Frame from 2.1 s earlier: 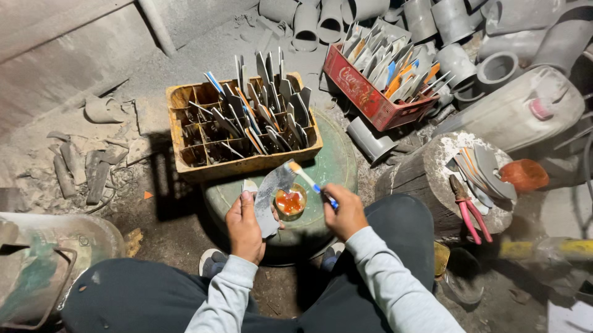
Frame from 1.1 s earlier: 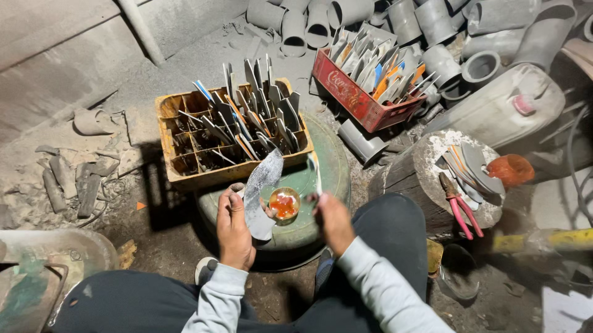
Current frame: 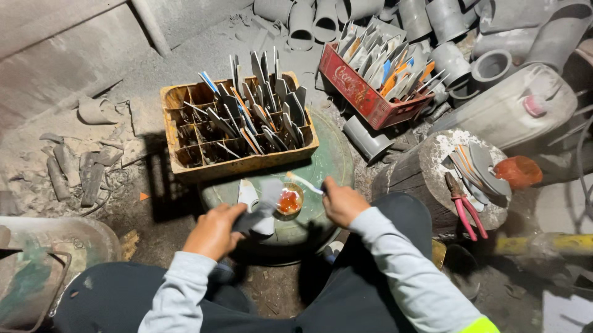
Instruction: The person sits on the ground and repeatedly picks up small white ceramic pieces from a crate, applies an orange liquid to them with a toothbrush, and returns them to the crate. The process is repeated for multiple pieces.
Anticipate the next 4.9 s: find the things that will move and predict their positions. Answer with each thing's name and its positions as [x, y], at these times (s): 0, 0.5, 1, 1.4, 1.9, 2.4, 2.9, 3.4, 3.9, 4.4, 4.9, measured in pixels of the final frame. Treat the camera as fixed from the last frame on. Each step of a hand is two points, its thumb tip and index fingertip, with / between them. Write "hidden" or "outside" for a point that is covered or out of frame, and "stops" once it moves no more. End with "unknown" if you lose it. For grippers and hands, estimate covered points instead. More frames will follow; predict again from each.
blue and white toothbrush: [310, 186] [303, 200] [317, 217] [306, 212] [308, 207] [330, 185] [309, 217] [324, 188] [318, 196] [334, 175] [326, 180]
grey curved flat piece: [262, 209] [258, 204] [261, 203] [269, 203] [273, 205] [283, 209] [286, 209] [289, 211] [280, 207] [285, 205] [274, 203]
left hand: [240, 238]/[245, 209] [244, 232]/[243, 206] [248, 232]/[247, 206] [255, 232]/[255, 206] [257, 234]/[257, 209] [256, 239]/[264, 211] [254, 238]/[267, 212] [251, 239]/[268, 213] [263, 236]/[264, 208] [264, 236]/[268, 208] [270, 240]/[265, 198]
right hand: [322, 196]/[325, 190] [314, 205]/[312, 195] [330, 221]/[325, 213] [320, 221]/[320, 215] [325, 215]/[320, 203] [341, 196]/[339, 188] [334, 213]/[329, 203] [336, 200]/[332, 189] [335, 207]/[333, 197] [348, 190]/[347, 180] [340, 189]/[341, 182]

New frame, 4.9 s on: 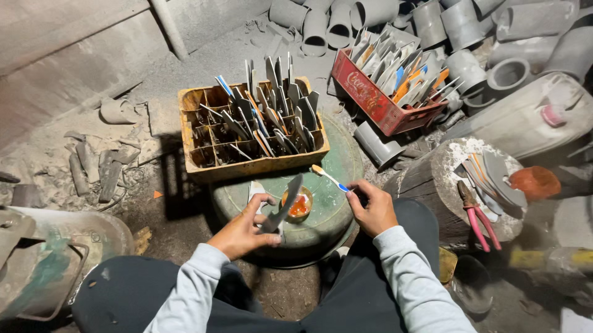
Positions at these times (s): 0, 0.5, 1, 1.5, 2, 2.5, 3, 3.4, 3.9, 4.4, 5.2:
blue and white toothbrush: [337, 183] [323, 193] [319, 194] [324, 207] [318, 224] [327, 190] [326, 194] [337, 186] [323, 209] [332, 194] [331, 193]
grey curved flat piece: [285, 204] [282, 198] [271, 196] [278, 193] [258, 192] [286, 211] [285, 215] [280, 212] [283, 210] [287, 212] [287, 214]
left hand: [281, 242]/[276, 200] [279, 231]/[275, 205] [267, 229]/[260, 201] [259, 224]/[260, 196] [262, 216]/[259, 195] [276, 229]/[294, 213] [275, 231]/[297, 218] [266, 230]/[294, 216] [267, 228]/[293, 218] [276, 229]/[298, 218] [276, 236]/[299, 222]
right hand: [351, 192]/[352, 185] [337, 205]/[335, 195] [330, 201]/[330, 195] [337, 209]/[337, 206] [333, 225]/[334, 218] [333, 209]/[331, 199] [340, 205]/[339, 196] [354, 200]/[353, 190] [338, 218]/[333, 207] [339, 212]/[337, 203] [349, 209]/[345, 197]

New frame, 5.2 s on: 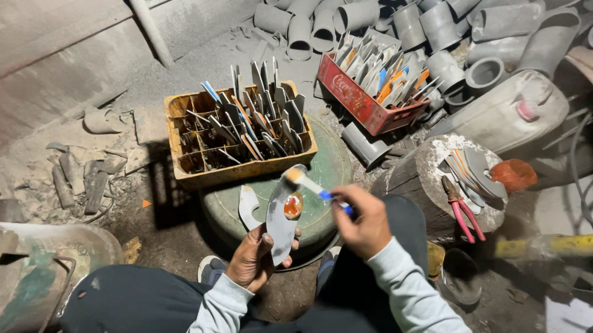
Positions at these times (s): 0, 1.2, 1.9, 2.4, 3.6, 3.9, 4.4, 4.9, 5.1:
blue and white toothbrush: [321, 191] [323, 198] [329, 189] [299, 216] [322, 212] [325, 170] [302, 202] [313, 206] [316, 214]
grey curved flat piece: [278, 214] [280, 219] [279, 218] [259, 198] [298, 239] [261, 205] [262, 198] stops
left hand: [267, 236]/[290, 222] [260, 229]/[287, 226] [268, 240]/[290, 229] [281, 234]/[278, 214] [263, 265]/[280, 228] [239, 233]/[240, 208] [244, 224]/[243, 203] stops
right hand: [338, 206]/[335, 195] [340, 215]/[330, 201] [342, 202]/[339, 192] [283, 246]/[291, 219] [331, 242]/[321, 221] [329, 191]/[335, 177] [314, 205]/[306, 193] [327, 214]/[326, 204] [331, 221]/[326, 210]

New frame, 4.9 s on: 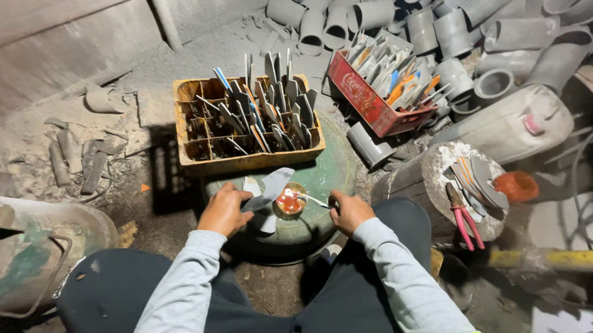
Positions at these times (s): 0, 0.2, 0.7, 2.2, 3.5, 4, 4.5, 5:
blue and white toothbrush: [320, 203] [322, 211] [320, 210] [324, 201] [315, 198] [322, 221] [315, 193] [321, 193]
grey curved flat piece: [269, 191] [272, 191] [281, 198] [293, 206] [279, 189] [277, 190] [283, 198] [288, 201]
left hand: [251, 216]/[250, 195] [254, 214]/[254, 195] [263, 222]/[264, 201] [271, 228]/[275, 209] [260, 217]/[260, 196] [260, 219]/[259, 201] [265, 223]/[263, 208] [269, 225]/[271, 205]
right hand: [333, 211]/[332, 202] [337, 218]/[332, 208] [341, 219]/[336, 204] [342, 220]/[334, 206] [327, 208]/[327, 200] [339, 225]/[328, 214] [327, 209]/[323, 196] [336, 209]/[326, 196]

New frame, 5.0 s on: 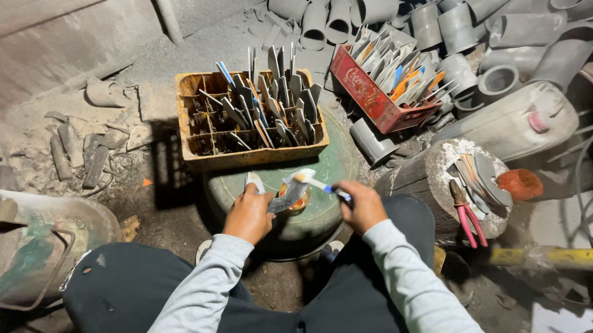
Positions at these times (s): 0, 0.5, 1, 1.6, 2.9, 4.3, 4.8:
blue and white toothbrush: [324, 187] [315, 188] [324, 191] [318, 191] [331, 182] [268, 83] [233, 116]
grey curved flat piece: [291, 194] [293, 196] [291, 190] [293, 196] [295, 195] [264, 126] [244, 139]
left hand: [271, 218]/[273, 198] [273, 220]/[271, 203] [274, 217]/[273, 196] [274, 220]/[275, 202] [271, 221]/[274, 201] [231, 160]/[180, 126] [213, 148]/[187, 135]
right hand: [338, 203]/[329, 190] [333, 204]/[328, 194] [343, 211]/[334, 195] [341, 205]/[332, 191] [348, 197]/[342, 184] [268, 124]/[268, 109] [249, 139]/[244, 123]

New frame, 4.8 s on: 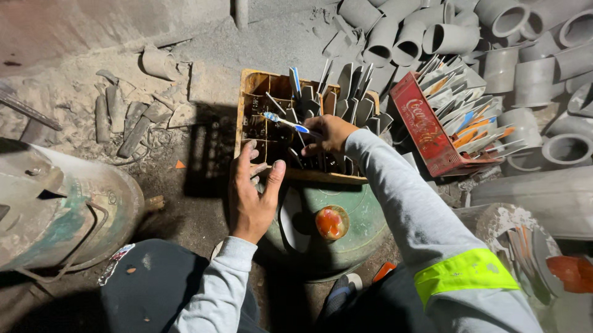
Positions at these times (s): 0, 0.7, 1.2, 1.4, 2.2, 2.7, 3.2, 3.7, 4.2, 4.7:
blue and white toothbrush: [295, 126] [297, 121] [378, 209] [385, 227] [345, 228] [359, 245] [363, 247] [363, 236] [399, 226] [394, 224]
white curved flat piece: [288, 218] [288, 218] [291, 211] [288, 213] [307, 221] [305, 213] [311, 216] [340, 226] [342, 227] [335, 223]
left hand: [280, 167]/[252, 142] [271, 165]/[263, 158] [295, 226]/[276, 212] [284, 221]/[267, 214] [289, 202]/[295, 210] [289, 197]/[291, 201] [297, 203]/[299, 206] [320, 209]/[318, 203] [321, 212]/[321, 209] [312, 209]/[315, 207]
right hand: [305, 155]/[302, 135] [303, 158]/[304, 131] [368, 231]/[371, 219] [380, 248]/[386, 239] [353, 237]/[350, 225] [372, 262]/[374, 252] [377, 257]/[374, 255] [378, 253]/[379, 242] [405, 240]/[405, 230] [403, 246]/[404, 235]

